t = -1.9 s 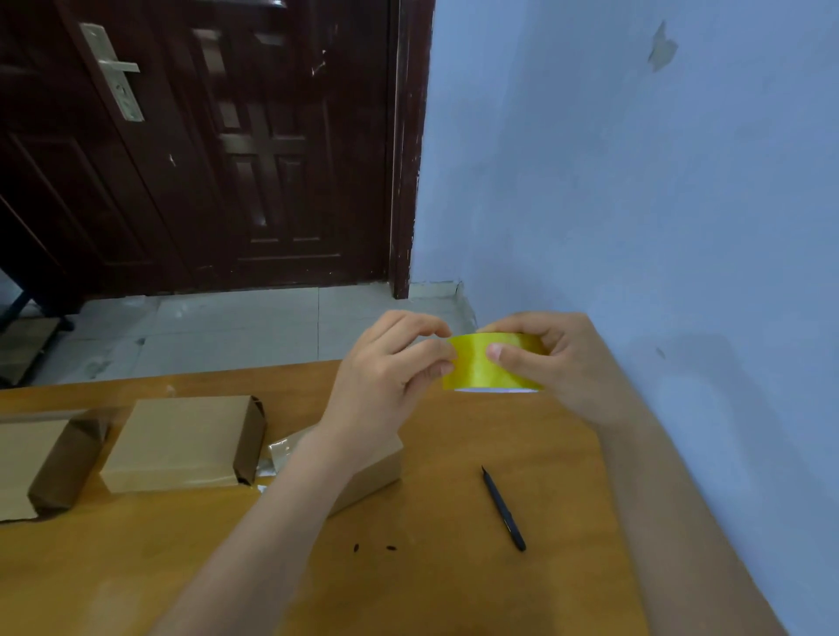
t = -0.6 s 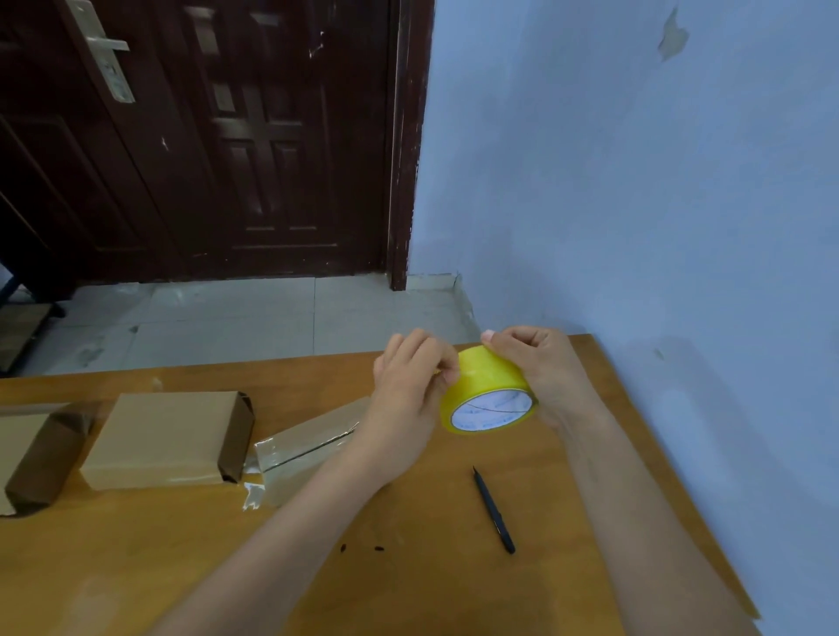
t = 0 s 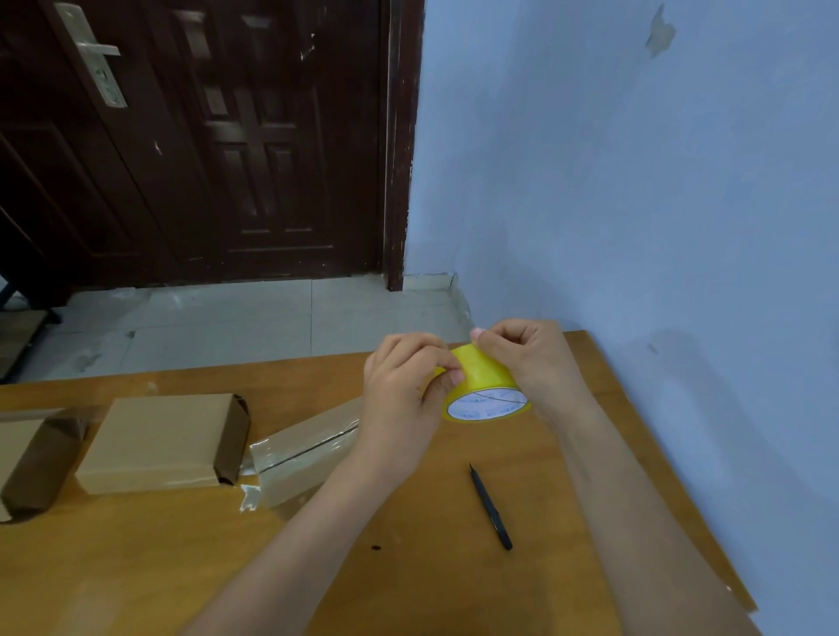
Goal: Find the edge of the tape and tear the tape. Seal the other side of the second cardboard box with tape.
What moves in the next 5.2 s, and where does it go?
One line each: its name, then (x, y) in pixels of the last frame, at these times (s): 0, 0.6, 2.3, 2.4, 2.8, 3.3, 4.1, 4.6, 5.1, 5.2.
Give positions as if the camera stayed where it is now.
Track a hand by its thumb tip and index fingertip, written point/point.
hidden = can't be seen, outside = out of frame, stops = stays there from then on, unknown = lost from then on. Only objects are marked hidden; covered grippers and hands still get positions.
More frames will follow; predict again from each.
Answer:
yellow tape roll: (482, 384) (473, 395) (451, 448) (443, 453) (428, 448) (441, 414) (400, 440) (394, 449) (401, 467) (402, 468)
left hand: (459, 367)/(458, 364) (414, 399)/(440, 383) (390, 394)/(397, 405) (385, 387)/(394, 397) (392, 396)/(373, 387) (374, 367)/(368, 351) (369, 366)/(362, 356) (358, 381)/(358, 370) (354, 366)/(356, 355) (360, 363)/(360, 355)
right hand: (469, 328)/(481, 358) (453, 338)/(466, 367) unknown

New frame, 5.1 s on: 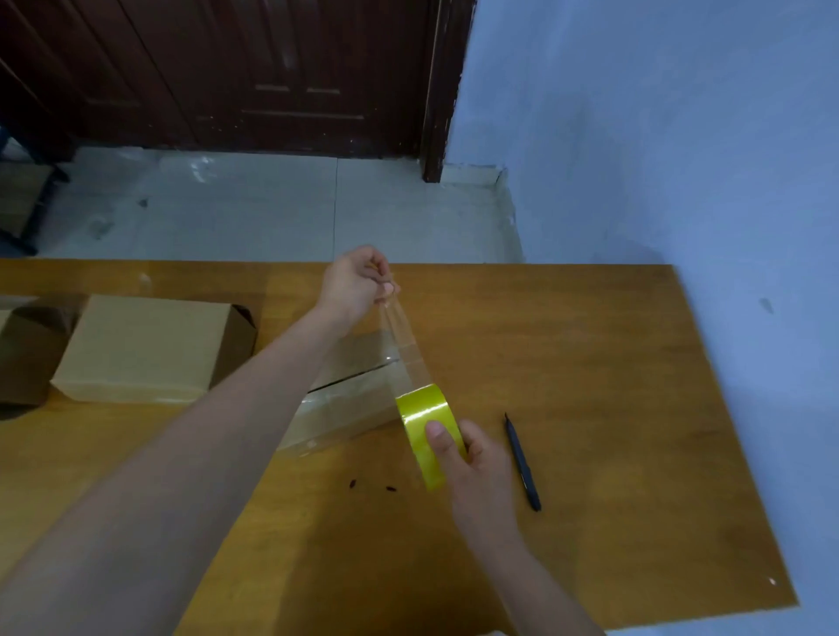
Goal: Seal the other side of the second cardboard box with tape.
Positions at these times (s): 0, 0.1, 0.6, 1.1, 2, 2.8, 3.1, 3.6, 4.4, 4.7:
yellow tape roll: (431, 434) (433, 435) (433, 453) (429, 449) (425, 440) (428, 433) (427, 433) (421, 453) stops
black pen-shaped cutter: (522, 463) (522, 463) (522, 463) (522, 463) (522, 463) (522, 463) (522, 463) (522, 463) (515, 445) (493, 407)
left hand: (381, 289)/(385, 277) (389, 287)/(390, 278) (389, 310)/(389, 297) (385, 308)/(389, 297) (388, 325)/(387, 318) (370, 310)/(369, 311) (399, 359)/(383, 344) (395, 368)/(378, 361) (431, 431)/(383, 330) (433, 433)/(383, 332)
right hand: (431, 421)/(438, 460) (431, 412)/(434, 451) (430, 435)/(437, 470) (428, 433)/(426, 462) (425, 430)/(416, 451) (427, 421)/(430, 451) (425, 428)/(425, 453) (420, 435)/(423, 466) (509, 442)/(532, 435) (492, 409)/(485, 407)

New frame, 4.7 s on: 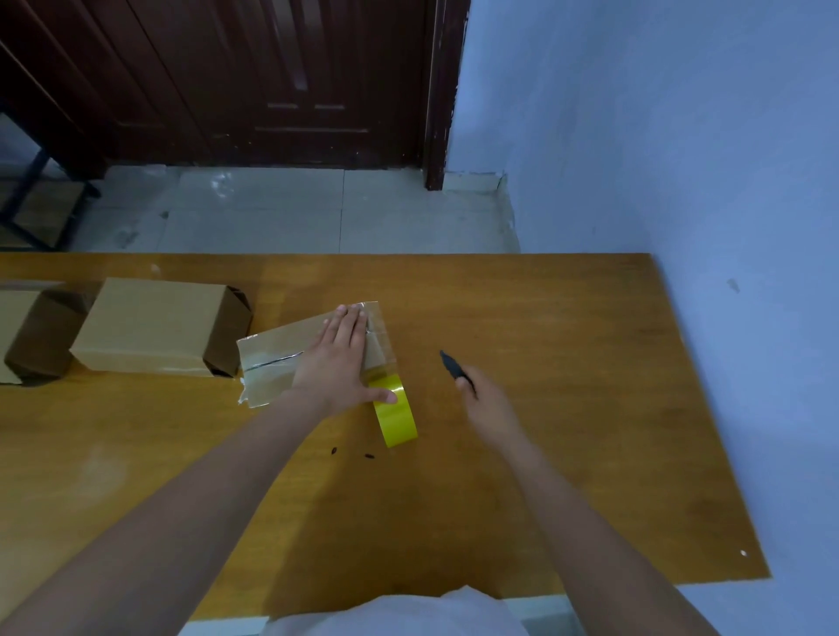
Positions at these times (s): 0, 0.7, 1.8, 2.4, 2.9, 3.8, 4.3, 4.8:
yellow tape roll: (393, 409) (392, 410) (391, 409) (390, 412) (380, 422) (411, 419) (428, 394) (429, 395)
black pen-shaped cutter: (465, 380) (421, 379) hidden hidden (422, 390) stops
left hand: (401, 395)/(359, 306) (402, 396)/(360, 307) (402, 396)/(360, 308) (400, 396)/(359, 307) (385, 363)/(357, 301) (406, 386)/(370, 305) (402, 369)/(370, 310) (399, 363)/(372, 310)
right hand: (461, 378)/(456, 379) (409, 373)/(418, 387) (404, 374)/(400, 365) (375, 383)/(380, 376) (376, 397)/(378, 395) (431, 365)/(432, 365) (454, 361)/(455, 371) (453, 369)/(454, 366)

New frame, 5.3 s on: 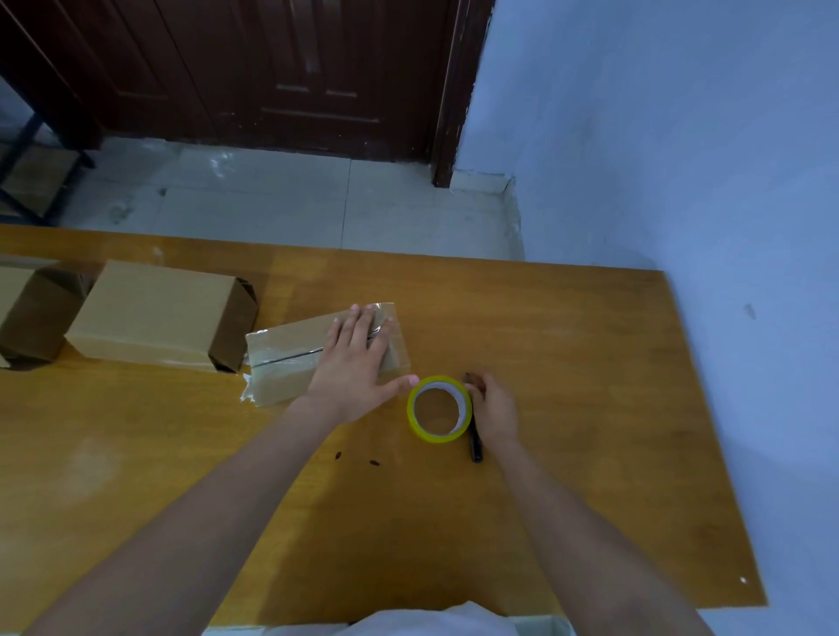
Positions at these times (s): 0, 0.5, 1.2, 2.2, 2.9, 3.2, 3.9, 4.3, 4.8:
left hand: (419, 376)/(389, 312) (415, 372)/(389, 312) (391, 373)/(378, 302) stops
right hand: (468, 380)/(470, 371) (507, 378)/(505, 376) (386, 341)/(391, 345) (390, 338)/(389, 319) (409, 304)/(385, 323) (397, 305)/(379, 318) (391, 319)/(387, 324) (397, 330)/(378, 326) (438, 330)/(427, 320)

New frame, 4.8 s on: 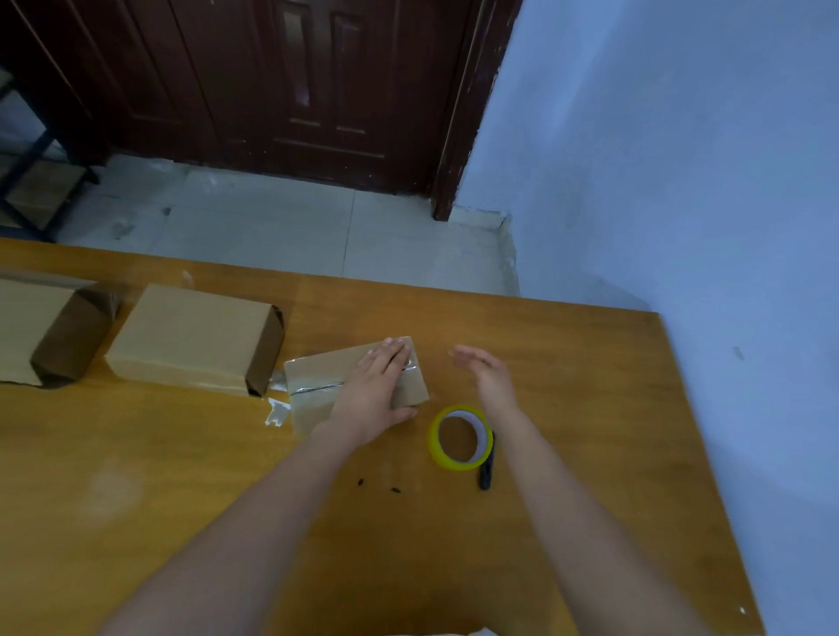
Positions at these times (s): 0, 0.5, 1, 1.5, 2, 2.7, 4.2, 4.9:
small taped cardboard box: (355, 387) (355, 385) (354, 386) (353, 385) (353, 386) (364, 393) (399, 313) (399, 306)
left hand: (420, 403)/(406, 335) (420, 405)/(406, 337) (420, 407)/(406, 337) (419, 406)/(404, 338) (418, 407)/(405, 341) (326, 346)/(308, 334) (353, 311)/(341, 325) (359, 292)/(342, 261)
right hand: (463, 362)/(452, 352) (429, 403)/(426, 402) (429, 399)/(428, 374) (431, 392)/(432, 395) (421, 393)/(418, 374) (413, 340)/(426, 326) (434, 340)/(437, 337) (440, 304)/(465, 277)

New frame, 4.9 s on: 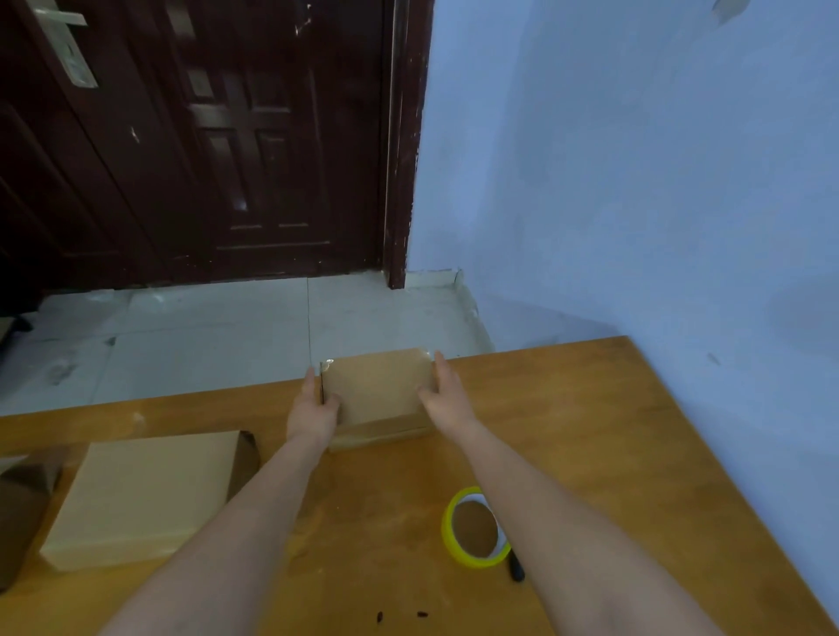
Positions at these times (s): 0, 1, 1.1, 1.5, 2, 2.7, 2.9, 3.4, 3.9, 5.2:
yellow tape roll: (477, 527) (477, 527) (477, 527) (477, 527) (477, 527) (478, 525) (477, 524) (454, 536) (360, 560) (300, 563)
black pen-shaped cutter: (514, 559) (514, 559) (514, 559) (514, 559) (514, 559) (513, 530) (518, 529) (509, 513) (451, 533) (370, 591)
small taped cardboard box: (379, 396) (382, 402) (384, 403) (383, 373) (382, 381) stops
left hand: (333, 393)/(309, 364) (328, 375)/(325, 379) (322, 368)/(313, 377) (329, 393)/(327, 387) (331, 392)/(312, 380) (480, 548)/(473, 512) (477, 571)/(461, 519) (432, 570)/(436, 554) (333, 594)/(342, 587) (260, 582)/(282, 566)
right hand: (421, 384)/(439, 350) (429, 366)/(441, 358) (435, 354)/(430, 361) (437, 387)/(439, 375) (434, 380)/(445, 368) (524, 505)/(505, 490) (518, 495)/(499, 485) (516, 511)/(489, 492) (453, 525)/(436, 499) (331, 543)/(325, 524)

